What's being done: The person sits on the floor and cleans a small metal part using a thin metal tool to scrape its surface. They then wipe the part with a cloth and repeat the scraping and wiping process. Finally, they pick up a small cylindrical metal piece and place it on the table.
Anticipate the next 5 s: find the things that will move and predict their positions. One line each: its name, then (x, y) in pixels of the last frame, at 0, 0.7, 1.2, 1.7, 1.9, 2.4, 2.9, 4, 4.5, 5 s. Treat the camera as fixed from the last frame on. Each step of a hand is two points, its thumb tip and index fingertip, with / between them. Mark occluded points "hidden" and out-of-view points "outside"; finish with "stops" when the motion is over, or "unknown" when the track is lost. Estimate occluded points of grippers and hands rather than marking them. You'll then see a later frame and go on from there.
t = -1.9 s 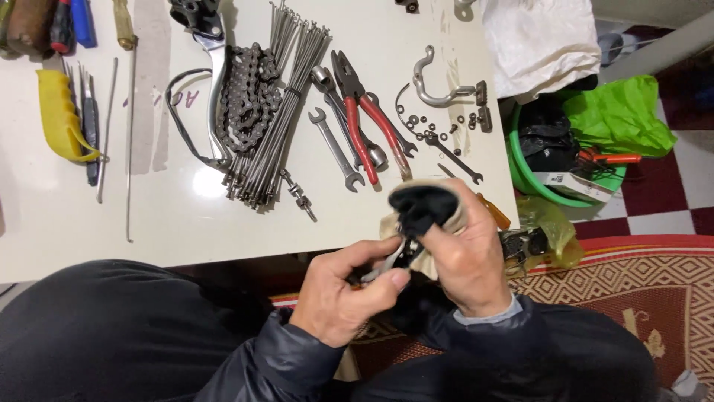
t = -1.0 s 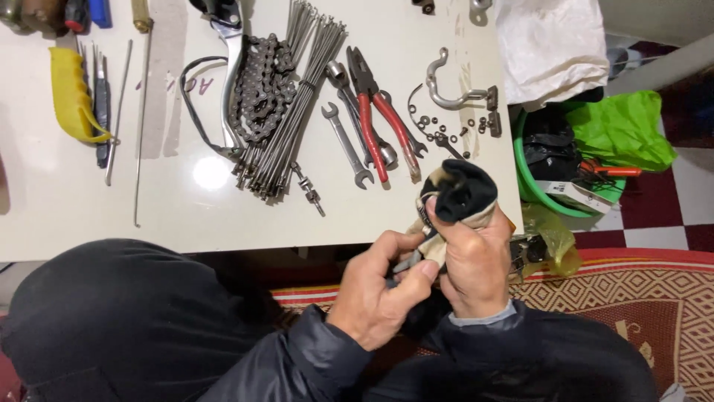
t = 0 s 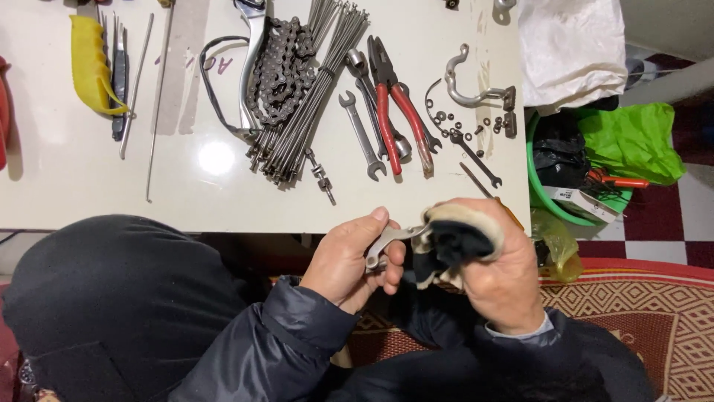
black and beige cloth: (455, 240) (501, 211) (490, 210) (493, 195) (464, 145) (348, 132) stops
silver Y-shaped brake caliper arm: (389, 237) (409, 237) (413, 236) (388, 216) (374, 214) (385, 229) (406, 224) (416, 171) (392, 168) (382, 174)
left hand: (378, 210)/(398, 235) (390, 226)/(403, 233) (398, 232)/(409, 237) (375, 224)/(381, 216) (363, 225)/(366, 216) (376, 244)/(377, 235) (369, 181)/(420, 207) (400, 185)/(412, 190) (388, 186)/(393, 187) (380, 190)/(384, 191)
right hand: (451, 251)/(435, 213) (497, 214)/(494, 174) (477, 216)/(486, 169) (491, 190)/(491, 163) (466, 140)/(472, 95) (481, 198)/(482, 176) (453, 241)/(436, 236) (423, 217)/(409, 216) (424, 224)/(409, 219) (514, 111)/(520, 88)

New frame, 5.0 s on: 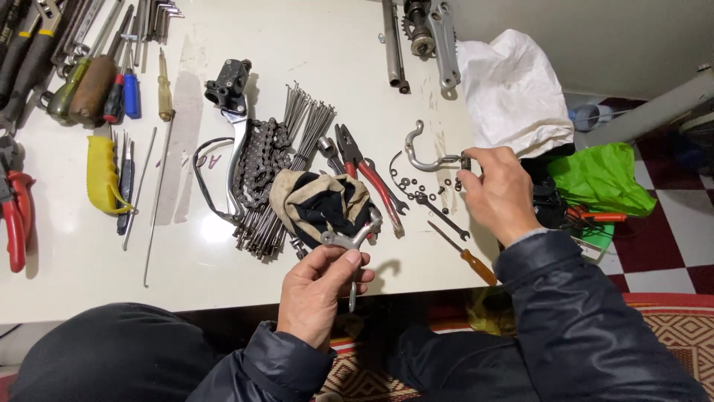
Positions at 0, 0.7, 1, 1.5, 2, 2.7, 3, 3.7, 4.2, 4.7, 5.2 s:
black and beige cloth: (320, 205) (320, 205) (320, 205) (320, 205) (332, 206) (282, 136) stops
silver Y-shaped brake caliper arm: (353, 243) (347, 245) (351, 251) (353, 252) (329, 238) (273, 223) (271, 224) (260, 224) (252, 221) (253, 223) (301, 235)
pivot bolt with nuts: (298, 246) (298, 246) (298, 246) (298, 246) (298, 246) (298, 246) (298, 246) (298, 246) (298, 246) (305, 243) (332, 270)
left hand: (351, 258)/(356, 257) (344, 258)/(351, 256) (348, 261)/(355, 261) (352, 264)/(357, 263) (325, 250)/(333, 246) (271, 236)/(280, 232) (271, 238)/(279, 232) (261, 233)/(264, 236) (253, 227)/(256, 232) (255, 230)/(258, 232) (302, 247)/(309, 242)
right hand: (465, 174)/(467, 154) (426, 193)/(428, 190) (474, 166)/(467, 160) (477, 192)/(481, 184) (363, 235)/(370, 174) (344, 170)/(355, 162) (406, 178)/(401, 178) (406, 208)/(416, 200) (334, 258)/(342, 239) (324, 258)/(334, 259) (378, 264)/(377, 257)

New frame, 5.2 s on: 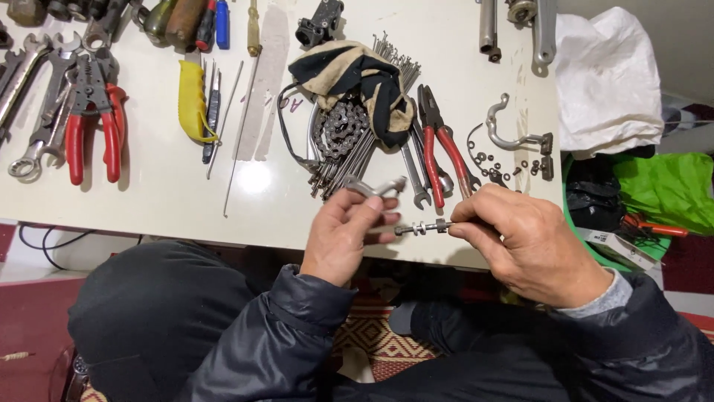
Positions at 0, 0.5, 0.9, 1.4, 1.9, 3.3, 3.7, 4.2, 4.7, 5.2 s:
silver Y-shaped brake caliper arm: (374, 192) (409, 219) (411, 222) (409, 218) (438, 200) (417, 217) (425, 226) stops
pivot bolt with nuts: (425, 228) (441, 237) (440, 234) (436, 231) (441, 237) (413, 208) (417, 207) stops
curved wire brake spring: (472, 147) (472, 147) (472, 147) (472, 147) (472, 147) (472, 147) (472, 147) (472, 147) (473, 154) (478, 166)
left hand: (373, 204)/(378, 201) (420, 243)/(423, 233) (419, 246)/(422, 235) (421, 239)/(423, 230) (425, 250)/(430, 228) (401, 226)/(402, 210) (403, 228)/(405, 211) (404, 229)/(408, 213) (405, 230)/(410, 214) (408, 231)/(414, 215)
right hand: (459, 232)/(461, 225) (463, 237)/(452, 228) (458, 235)/(452, 226) (453, 237)/(442, 208) (468, 207)/(468, 184) (426, 201)/(421, 194) (503, 175)/(498, 169) (496, 176)/(492, 179) (488, 174)/(489, 179) (494, 180)/(490, 186)

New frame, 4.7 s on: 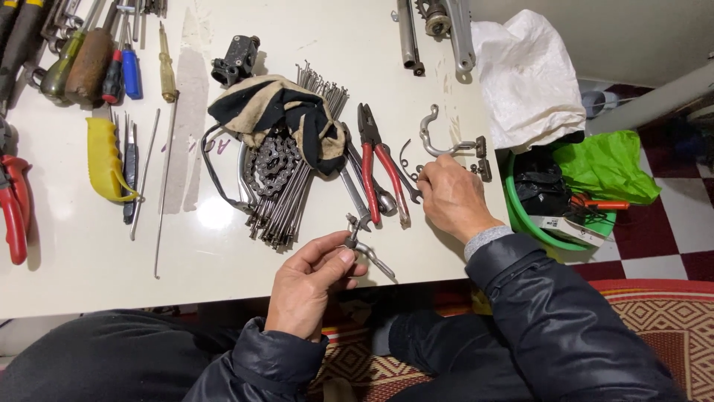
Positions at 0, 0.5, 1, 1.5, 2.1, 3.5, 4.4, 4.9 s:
pivot bolt with nuts: (353, 234) (357, 236) (360, 238) (358, 239) (359, 237) (358, 243) (349, 241) (363, 247)
curved wire brake spring: (405, 164) (405, 180) (368, 245) (364, 244) (363, 246) (357, 257) (343, 251) (353, 252)
left hand: (346, 256)/(350, 236) (349, 256)/(354, 237) (354, 255)/(349, 235) (346, 248)/(353, 240) (345, 247)/(353, 238) (342, 241)/(356, 238) (337, 238)/(343, 253) (350, 246)/(358, 260)
right hand: (423, 181)/(426, 185) (423, 191)/(420, 197) (380, 250)/(381, 258) (379, 247)/(375, 254) (376, 250)/(370, 260) (368, 261)/(364, 269) (432, 201)/(426, 188) (447, 184)/(443, 178)

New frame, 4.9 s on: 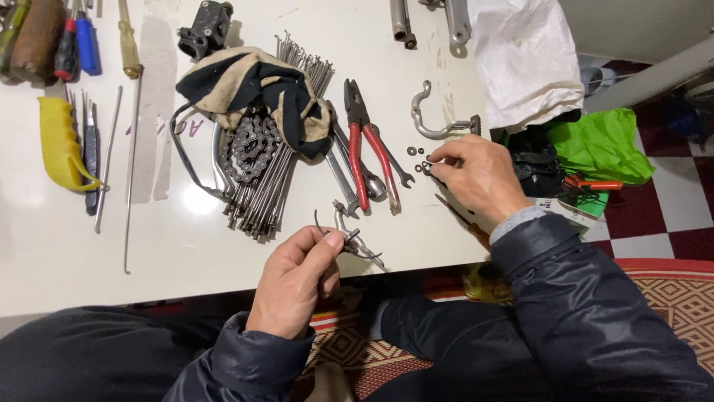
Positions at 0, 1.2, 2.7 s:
right hand: (438, 167)/(434, 160) (423, 159)/(426, 159) (419, 161)/(420, 160)

